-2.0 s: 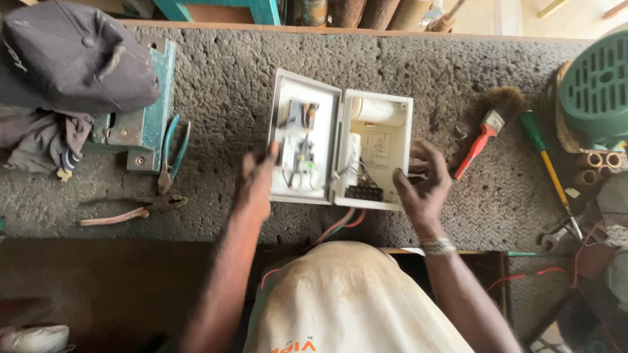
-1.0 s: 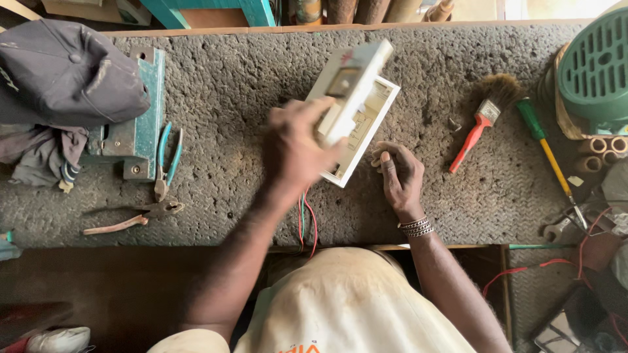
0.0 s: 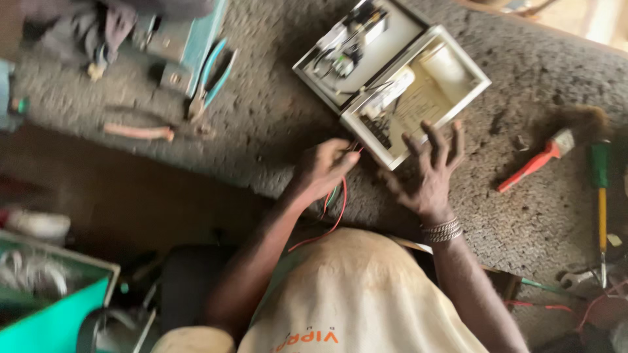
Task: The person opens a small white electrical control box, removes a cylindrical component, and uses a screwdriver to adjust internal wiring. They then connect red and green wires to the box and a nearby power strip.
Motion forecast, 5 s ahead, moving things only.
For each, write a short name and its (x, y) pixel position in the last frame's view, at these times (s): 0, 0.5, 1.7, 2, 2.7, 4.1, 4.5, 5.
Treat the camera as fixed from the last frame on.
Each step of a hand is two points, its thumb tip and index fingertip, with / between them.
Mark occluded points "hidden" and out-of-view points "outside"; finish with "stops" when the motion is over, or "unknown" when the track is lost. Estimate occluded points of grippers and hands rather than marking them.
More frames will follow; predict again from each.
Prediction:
white electrical control box: (404, 86) (392, 83) (464, 103) (475, 104) (481, 98) (493, 122) (501, 121) (508, 122)
short red wire: (339, 218) (329, 175) (335, 167) stops
long red wire: (325, 204) (291, 202) (286, 95) (295, 87) (309, 106) stops
green wire: (333, 196) (324, 170) (307, 121) (315, 107) (308, 71) stops
left hand: (357, 157)/(349, 149) (309, 184)/(308, 197) (245, 89)/(251, 85) (256, 68)/(270, 66) (379, 74)/(368, 37) (440, 171)/(461, 157) (280, 125)/(279, 114) (437, 119)/(443, 99)
right hand: (383, 172)/(409, 136) (379, 161)/(403, 136) (413, 175)/(446, 157) (425, 173)/(465, 148) (425, 168)/(482, 147) (474, 186)/(529, 173) (442, 172)/(530, 157) (446, 171)/(532, 162)

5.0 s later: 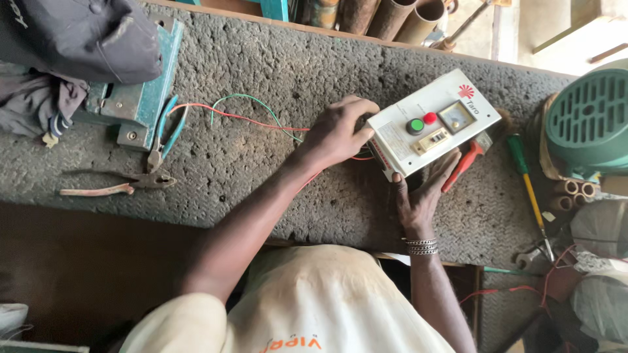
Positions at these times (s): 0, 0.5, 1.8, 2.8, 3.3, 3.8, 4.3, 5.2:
white electrical control box: (432, 125) (431, 122) (443, 129) (417, 140) (398, 130) (398, 116) (398, 116) (390, 127)
long red wire: (250, 121) (250, 121) (250, 121) (250, 121) (250, 121) (230, 158) (235, 104) (253, 144)
green wire: (263, 105) (263, 105) (263, 105) (263, 105) (263, 105) (269, 126) (221, 111) (274, 139)
left hand: (373, 130)/(374, 113) (355, 171)/(358, 166) (428, 105)/(408, 107) (385, 145)/(378, 133) (348, 128)/(349, 116) (345, 163)/(327, 119) (310, 139)/(326, 97) (323, 136)/(329, 142)
right hand: (394, 174)/(460, 155) (393, 173)/(459, 149) (479, 142)/(507, 110) (416, 196)/(447, 157) (371, 191)/(403, 159) (383, 177)/(410, 153) (374, 181)/(402, 150) (409, 179)/(433, 157)

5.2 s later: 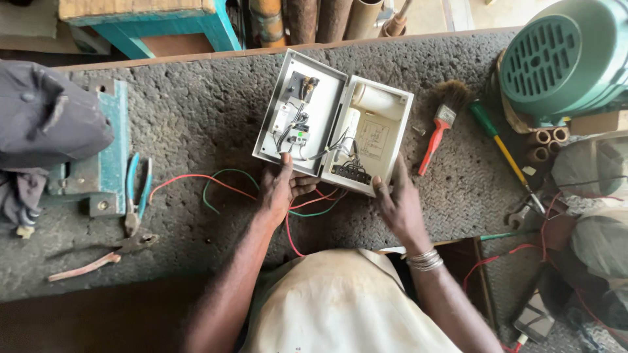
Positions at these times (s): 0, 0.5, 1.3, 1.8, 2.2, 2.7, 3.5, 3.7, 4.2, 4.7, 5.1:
green and yellow screwdriver: (503, 151) (503, 151) (503, 151) (503, 151) (491, 131) (512, 236) (463, 248) (450, 242) (404, 211) (351, 165) (359, 164)
short red wire: (289, 230) (289, 230) (300, 228) (375, 231) (354, 222) (349, 208) (352, 212) (353, 213) (354, 211) (345, 245) (344, 239)
long red wire: (221, 182) (220, 202) (229, 155) (241, 187) (227, 186) stops
green wire: (240, 172) (245, 180) (227, 177) (234, 187) (233, 178) stops
left hand: (285, 156)/(296, 158) (302, 205)/(287, 206) (292, 183)/(288, 179) (302, 214)/(299, 204) (362, 204)/(353, 192) (354, 214)/(355, 201) (356, 217)/(354, 213) (357, 217)/(356, 212) (359, 217)/(359, 207) (359, 212)/(359, 201) (357, 204)/(355, 212)
right hand: (378, 177)/(397, 149) (398, 183)/(398, 166) (342, 206)/(327, 211) (470, 194)/(470, 194) (484, 131)/(492, 111) (524, 234)/(489, 225) (485, 246)/(449, 237) (470, 237)/(438, 234) (473, 214)/(418, 207) (396, 175)/(374, 168) (394, 166)/(372, 152)

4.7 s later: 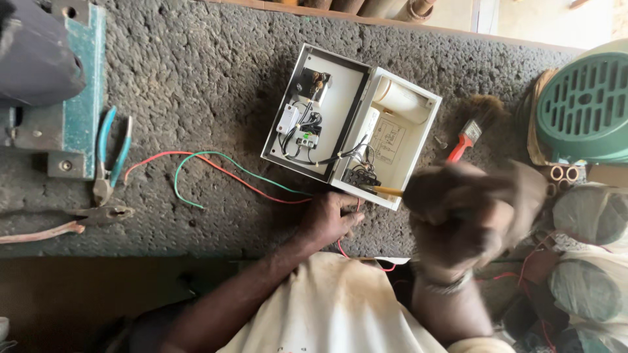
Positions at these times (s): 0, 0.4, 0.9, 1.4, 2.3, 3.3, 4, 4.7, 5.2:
green and yellow screwdriver: (402, 193) (416, 198) (449, 208) (446, 206) (438, 207) (486, 203) (484, 293) (530, 279) (493, 258)
short red wire: (342, 250) (342, 245) (354, 261) (352, 263) (353, 263) (350, 267) (571, 260) (544, 205) (547, 222)
left hand: (362, 217)/(363, 205) (362, 208)/(357, 216) (361, 204)/(355, 213) (360, 205)/(353, 213) (360, 206)/(355, 214) (362, 249)/(361, 241) (508, 191)/(507, 190) (322, 202)/(324, 188) (299, 149)/(248, 110)
right hand: (487, 236)/(438, 207) (483, 222)/(437, 186) (527, 216)/(480, 172) (463, 207)/(483, 163) (437, 202)/(488, 167) (581, 212)/(623, 174) (442, 280)/(454, 265) (545, 227)/(536, 228) (493, 216)/(488, 202)

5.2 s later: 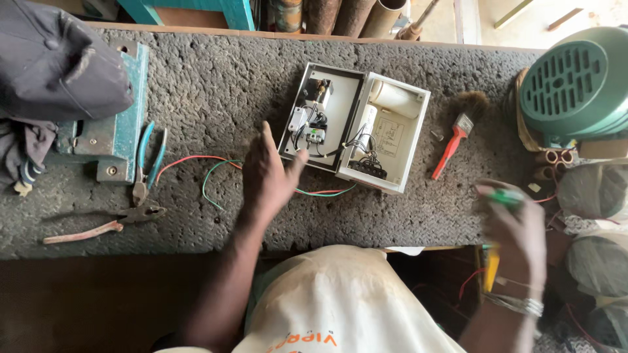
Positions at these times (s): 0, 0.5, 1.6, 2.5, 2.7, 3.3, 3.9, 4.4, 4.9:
white electrical control box: (369, 129) (371, 127) (365, 112) (371, 117) (361, 124) (356, 136) (353, 137) (361, 135) (361, 135)
green and yellow screwdriver: (496, 240) (405, 186) (395, 177) (471, 215) (456, 129) (444, 164) (449, 155) stops
left hand: (307, 148)/(262, 117) (308, 139)/(275, 118) (306, 145)/(296, 106) (378, 177)/(384, 164) (371, 196)/(375, 184) (310, 247)/(313, 231) (343, 238)/(353, 209) (328, 293)/(341, 280) (365, 293)/(380, 279)
right hand: (489, 199)/(483, 187) (389, 181)/(395, 162) (384, 176)/(398, 149) (506, 162)/(487, 153) (458, 127)/(462, 121) (387, 160)/(395, 137) (378, 172)/(388, 144) (405, 279)/(411, 270) outside

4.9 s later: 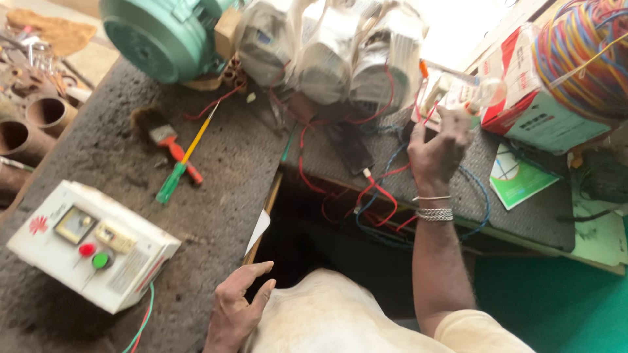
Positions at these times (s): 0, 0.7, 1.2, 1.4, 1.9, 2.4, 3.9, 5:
red lead wire with taped joint: (314, 126) (341, 116) (329, 141) (321, 168) (313, 212) (314, 194) (271, 259) (295, 242)
small orange-handled tester: (424, 69) (424, 69) (424, 69) (424, 69) (424, 69) (424, 69) (424, 69) (509, 51)
left hand: (273, 282)/(269, 262) (318, 127)/(314, 112) (316, 156)/(311, 141) (306, 210)/(305, 196) (290, 259)/(300, 245) (280, 226)/(263, 194) (252, 216)/(261, 207) (288, 211)/(285, 200)
right hand: (420, 124)/(433, 110) (396, 98)/(394, 93) (399, 139)/(385, 141) (373, 146)/(358, 151) (346, 137)/(331, 151) (319, 145)/(311, 168) (475, 47)/(480, 40) (517, 53)/(516, 46)

